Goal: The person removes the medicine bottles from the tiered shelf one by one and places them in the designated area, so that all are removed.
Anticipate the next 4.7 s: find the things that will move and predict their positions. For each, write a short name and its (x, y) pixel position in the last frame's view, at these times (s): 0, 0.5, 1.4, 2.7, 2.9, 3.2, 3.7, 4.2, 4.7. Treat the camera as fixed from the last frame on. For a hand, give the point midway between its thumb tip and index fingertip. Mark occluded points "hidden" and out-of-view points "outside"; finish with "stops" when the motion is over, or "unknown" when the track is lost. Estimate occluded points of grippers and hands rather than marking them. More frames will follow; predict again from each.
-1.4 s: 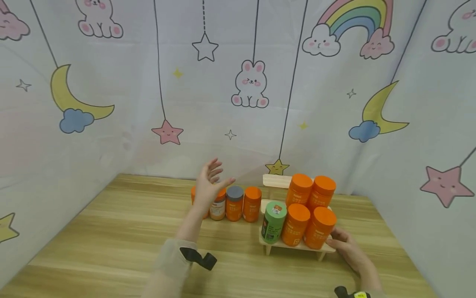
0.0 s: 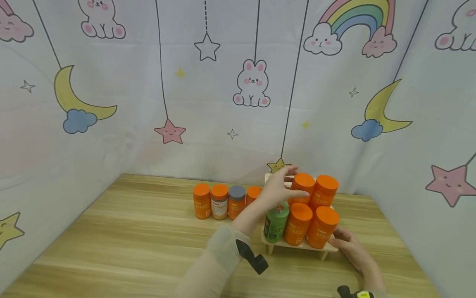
orange medicine bottle: (302, 189) (302, 189) (291, 188) (249, 188) (246, 191) (245, 196) (250, 208) (252, 215) (251, 216)
left hand: (298, 178) (300, 182) (291, 181) (248, 180) (245, 182) (244, 187) (251, 200) (253, 207) (252, 209)

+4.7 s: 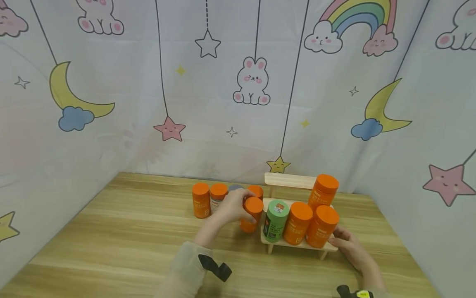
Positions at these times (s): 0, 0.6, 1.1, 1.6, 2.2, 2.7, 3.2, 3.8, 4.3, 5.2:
left hand: (252, 208) (251, 209) (250, 210) (249, 206) (254, 186) (288, 172) (316, 173) (322, 182) (322, 183) (319, 177)

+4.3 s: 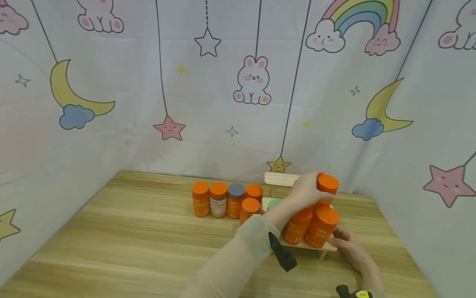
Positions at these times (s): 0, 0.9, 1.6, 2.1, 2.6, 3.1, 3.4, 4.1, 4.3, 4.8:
orange medicine bottle: (325, 191) (320, 187) (294, 171) (261, 166) (237, 170) (231, 182) (228, 185) (231, 199) (230, 203) (229, 212)
left hand: (323, 183) (320, 177) (292, 160) (259, 154) (235, 158) (229, 171) (226, 174) (230, 190) (229, 193) (230, 203)

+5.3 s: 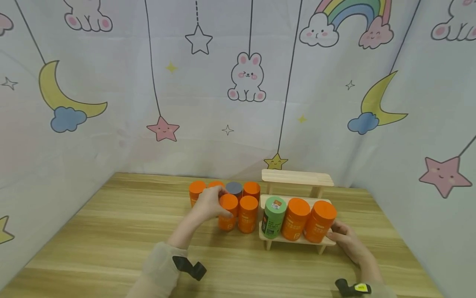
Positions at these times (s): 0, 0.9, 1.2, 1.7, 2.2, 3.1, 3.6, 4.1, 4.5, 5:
green medicine bottle: (273, 218) (273, 218) (273, 218) (273, 218) (273, 218) (272, 217) (269, 217) (255, 209) (240, 208) (217, 208)
left hand: (227, 204) (228, 204) (227, 200) (246, 195) (265, 203) (271, 209) (266, 207) (253, 201) (239, 198) (217, 199)

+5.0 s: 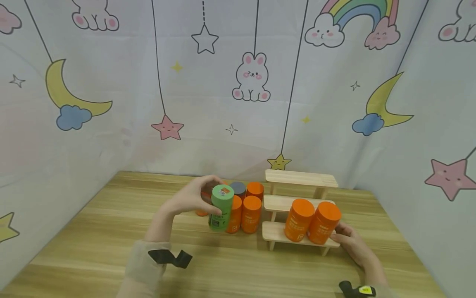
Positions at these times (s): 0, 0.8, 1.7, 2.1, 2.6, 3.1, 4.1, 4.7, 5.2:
green medicine bottle: (221, 208) (210, 210) (213, 211) stops
left hand: (221, 199) (209, 203) (211, 204) (211, 204) (211, 205) (211, 198) (252, 180) (293, 199) (300, 208)

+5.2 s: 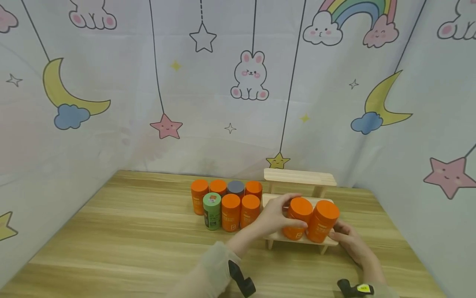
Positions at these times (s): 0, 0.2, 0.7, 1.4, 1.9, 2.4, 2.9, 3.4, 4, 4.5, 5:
orange medicine bottle: (297, 219) (297, 218) (295, 219) (270, 202) (235, 188) (201, 179) (186, 184) (183, 197) (188, 211) (191, 211) (193, 211)
left hand: (299, 207) (299, 208) (297, 207) (270, 190) (235, 174) (199, 166) (186, 171) (186, 184) (188, 201) (189, 202) (192, 202)

